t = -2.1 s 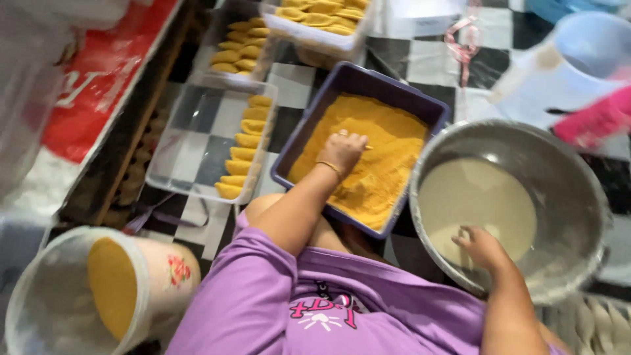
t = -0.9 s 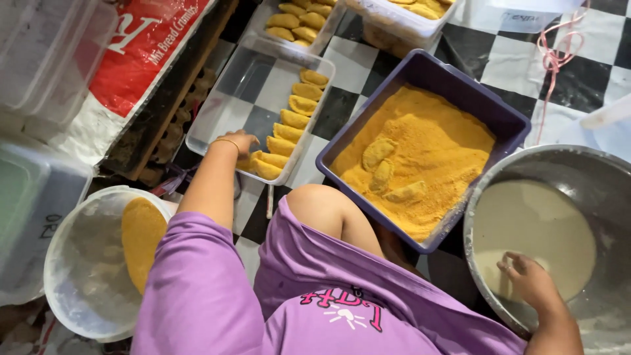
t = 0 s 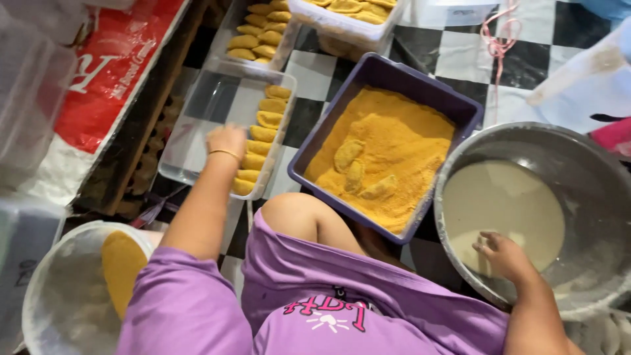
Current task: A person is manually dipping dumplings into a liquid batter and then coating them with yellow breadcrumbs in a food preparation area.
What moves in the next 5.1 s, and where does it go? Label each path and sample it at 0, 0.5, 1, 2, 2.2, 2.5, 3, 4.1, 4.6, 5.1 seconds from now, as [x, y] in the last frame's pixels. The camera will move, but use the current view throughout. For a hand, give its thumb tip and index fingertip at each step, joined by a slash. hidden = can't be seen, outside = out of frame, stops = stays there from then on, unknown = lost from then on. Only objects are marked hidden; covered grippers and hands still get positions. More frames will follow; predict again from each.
yellow breaded dumpling: [347, 155] [350, 157] [345, 152] [215, 156] [221, 160] stops
yellow breaded dumpling: [354, 177] [354, 177] [354, 177] [354, 177] [354, 177] [354, 177] [364, 176] [231, 137] [222, 144] [222, 144]
left hand: [240, 140]/[239, 142] [351, 164]/[348, 152] [353, 153]/[351, 139] [211, 157]/[205, 144] [215, 160]/[212, 152] [262, 129]/[260, 116] [367, 188]/[362, 177] [226, 133]/[230, 133] [248, 130]/[247, 127] [381, 196]/[380, 182]
right hand: [479, 248]/[484, 237] [485, 253]/[487, 238] [483, 250]/[487, 237] [485, 250]/[492, 242] [482, 247]/[489, 239] [479, 248]/[485, 239] [485, 252]/[486, 237] [492, 250]/[500, 243] [484, 248]/[490, 239] [488, 249]/[492, 236]

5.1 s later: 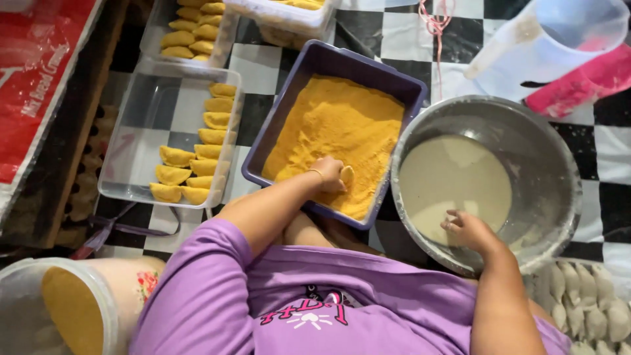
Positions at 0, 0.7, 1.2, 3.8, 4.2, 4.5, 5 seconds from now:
yellow breaded dumpling: [346, 177] [322, 143] [184, 134] hidden hidden hidden [198, 154]
crescent dumpling: hidden hidden hidden outside outside outside [476, 198]
left hand: [342, 188]/[340, 175] [317, 150]/[314, 142] [181, 130]/[184, 130] unknown
right hand: [447, 226]/[449, 213] [449, 230]/[451, 218] [460, 220]/[463, 212] outside outside outside [469, 200]/[478, 192]

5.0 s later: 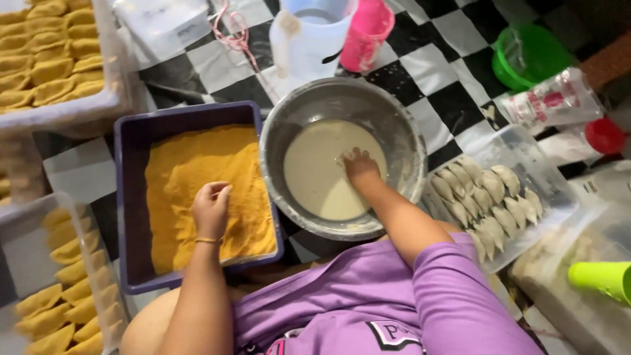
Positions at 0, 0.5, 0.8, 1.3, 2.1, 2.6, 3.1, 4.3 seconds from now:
crescent dumpling: [349, 160] [335, 169] [333, 174] [299, 173] [312, 158] [310, 156] [312, 158] [335, 152]
left hand: [230, 189]/[226, 186] [238, 192]/[235, 189] [238, 192]/[235, 189] [240, 194]/[238, 190] [241, 193]/[238, 190] [241, 195]/[239, 192] [241, 196]/[238, 193] [242, 198]/[225, 190]
right hand: [345, 165]/[348, 153] [336, 170]/[337, 159] [340, 171]/[333, 165] [304, 185]/[302, 172] [311, 171]/[309, 147] [316, 156]/[310, 142] [324, 145]/[310, 142] [332, 168]/[326, 146]

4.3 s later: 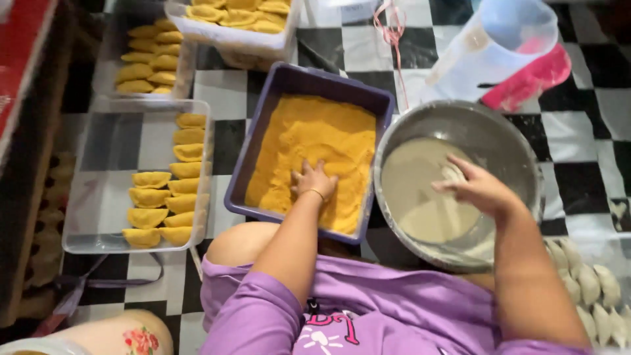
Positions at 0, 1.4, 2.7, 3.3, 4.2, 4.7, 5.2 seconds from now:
crescent dumpling: [452, 176] [333, 185] [347, 178] [345, 182] [344, 178] [348, 122] [348, 122]
crescent dumpling: hidden hidden outside outside [437, 188] [452, 182] [453, 182]
left hand: [338, 179]/[324, 165] [304, 163]/[309, 166] [312, 165]/[319, 167] [327, 178]/[320, 184] [302, 159]/[297, 149] [330, 148]/[322, 146] [336, 152]/[330, 150]
right hand: [443, 189]/[443, 167] [593, 285]/[618, 285] outside outside [444, 186]/[447, 168] [447, 189]/[450, 170] [458, 184]/[455, 167]

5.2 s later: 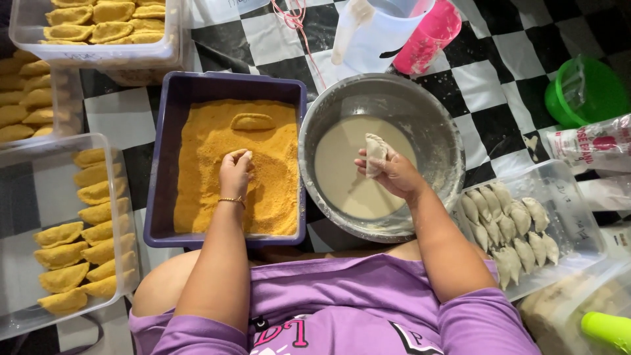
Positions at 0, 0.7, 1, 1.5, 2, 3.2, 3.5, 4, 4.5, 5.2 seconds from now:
crescent dumpling: [375, 155] [375, 151] [295, 177] [239, 165] [221, 182] [252, 171] [267, 174] [266, 179] [265, 132] [265, 132]
crescent dumpling: hidden hidden hidden hidden [525, 236] [426, 155] [363, 164] [366, 156] [357, 152] [359, 143]
left hand: [251, 153]/[246, 152] [261, 178]/[234, 177] [273, 170]/[263, 176] [252, 175]/[233, 170] [196, 164]/[194, 197] [244, 157]/[234, 157] [242, 151]/[245, 154] [281, 186]/[265, 174] [241, 148]/[231, 148] [251, 153]/[247, 151]
right hand: [375, 157]/[370, 140] [366, 154]/[368, 138] [298, 167]/[293, 163] [459, 154]/[459, 148] [529, 234]/[541, 240] [427, 159]/[426, 146] [359, 168]/[364, 156] [359, 146]/[360, 145] [354, 155]/[357, 151] [349, 159]/[357, 144]

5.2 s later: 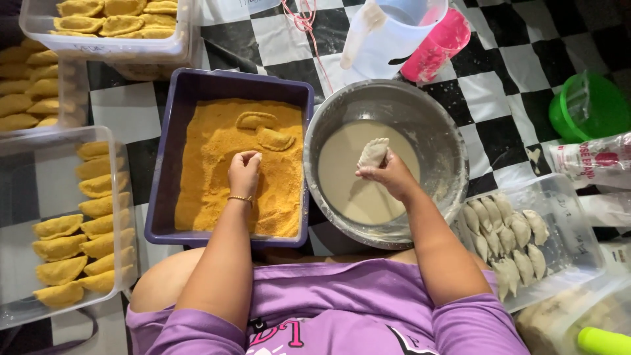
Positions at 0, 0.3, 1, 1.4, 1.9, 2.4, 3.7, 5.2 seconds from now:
crescent dumpling: [373, 154] [380, 151] [387, 148] [407, 162] [298, 185] [250, 166] [249, 185] [257, 184]
left hand: [263, 157]/[258, 155] [264, 157]/[260, 156] [269, 159]/[264, 157] [287, 176]/[273, 164] [281, 163]/[269, 174] [262, 179]/[249, 170] [243, 163]/[238, 170] [263, 169]/[252, 177]
right hand: [362, 170]/[370, 154] [372, 160]/[378, 149] [378, 163]/[390, 136] [397, 165]/[402, 152] [305, 179]/[297, 171] [481, 186]/[481, 181] [538, 261]/[545, 256] [462, 208]/[472, 203]

